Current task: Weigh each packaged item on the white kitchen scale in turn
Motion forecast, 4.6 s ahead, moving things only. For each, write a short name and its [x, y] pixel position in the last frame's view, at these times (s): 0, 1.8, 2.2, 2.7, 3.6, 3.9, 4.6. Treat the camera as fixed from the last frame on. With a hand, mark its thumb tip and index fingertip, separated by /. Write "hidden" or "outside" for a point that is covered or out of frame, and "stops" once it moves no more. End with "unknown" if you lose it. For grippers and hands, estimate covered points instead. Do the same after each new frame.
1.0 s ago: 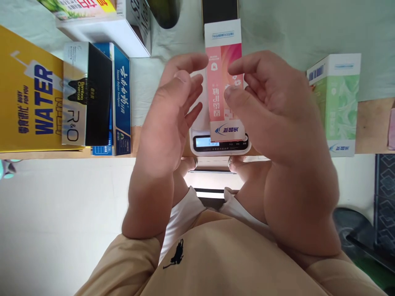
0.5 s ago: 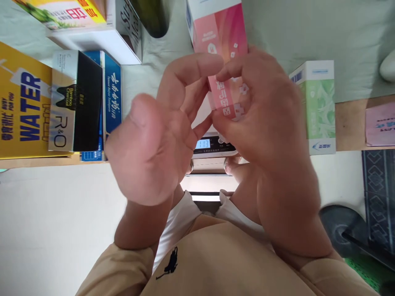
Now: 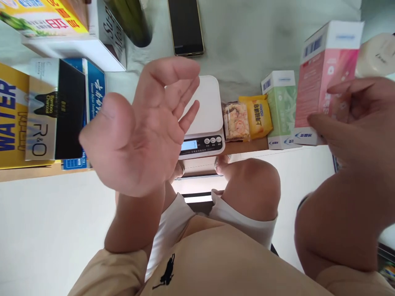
pink toothpaste box: [324, 82] [297, 106] stops
silver and black R&O toothpaste box: [54, 109] [54, 109] [41, 105] [45, 107] [171, 96] [183, 102] [179, 102]
right hand: [312, 122]/[319, 93] [82, 162]/[76, 166] [63, 164]/[45, 138] [50, 149]/[81, 116] [177, 134]/[187, 101] [187, 139]/[198, 108] [206, 120]/[205, 109]

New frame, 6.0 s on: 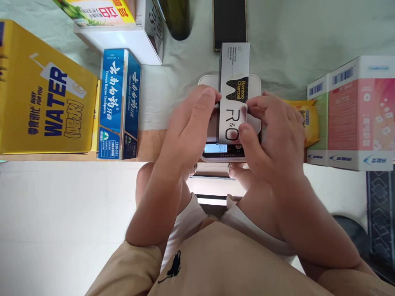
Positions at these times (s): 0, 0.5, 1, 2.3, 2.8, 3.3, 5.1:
silver and black R&O toothpaste box: [233, 94] [243, 72] hidden [377, 115] [394, 113] stops
blue Yunnan Baiyao toothpaste box: [118, 104] [118, 104] [118, 104] [118, 104] [118, 104] [114, 84] [158, 98]
left hand: [206, 84]/[220, 105] [261, 95]/[251, 111] unknown
right hand: [243, 125]/[243, 107] [228, 124]/[230, 95] unknown

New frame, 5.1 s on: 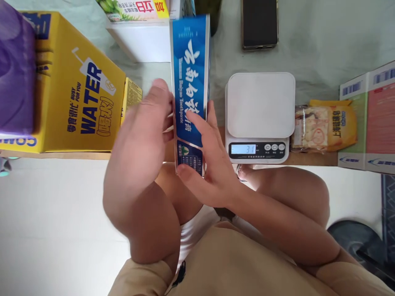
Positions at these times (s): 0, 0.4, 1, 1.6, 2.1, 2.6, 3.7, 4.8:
blue Yunnan Baiyao toothpaste box: [191, 95] [282, 64] [284, 83] [284, 83] [284, 83] [286, 81] outside outside

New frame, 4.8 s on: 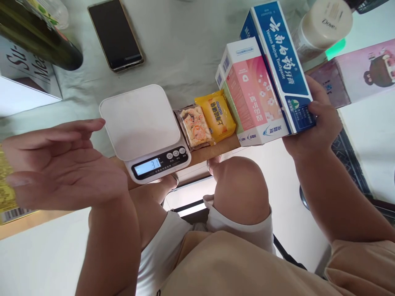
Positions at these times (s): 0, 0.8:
right hand: [304, 108]/[298, 79] [268, 142]/[309, 80]

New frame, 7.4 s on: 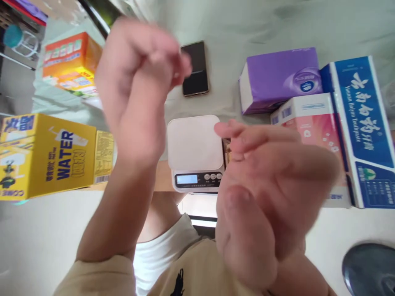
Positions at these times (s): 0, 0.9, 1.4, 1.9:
large yellow WATER carton: hidden [2, 189] [76, 198] [172, 168]
left hand: [171, 54]/[183, 50] outside/[4, 191] unknown
right hand: [205, 189]/[197, 192] [64, 215]/[59, 171] [141, 241]/[131, 202] [203, 224]/[219, 192]

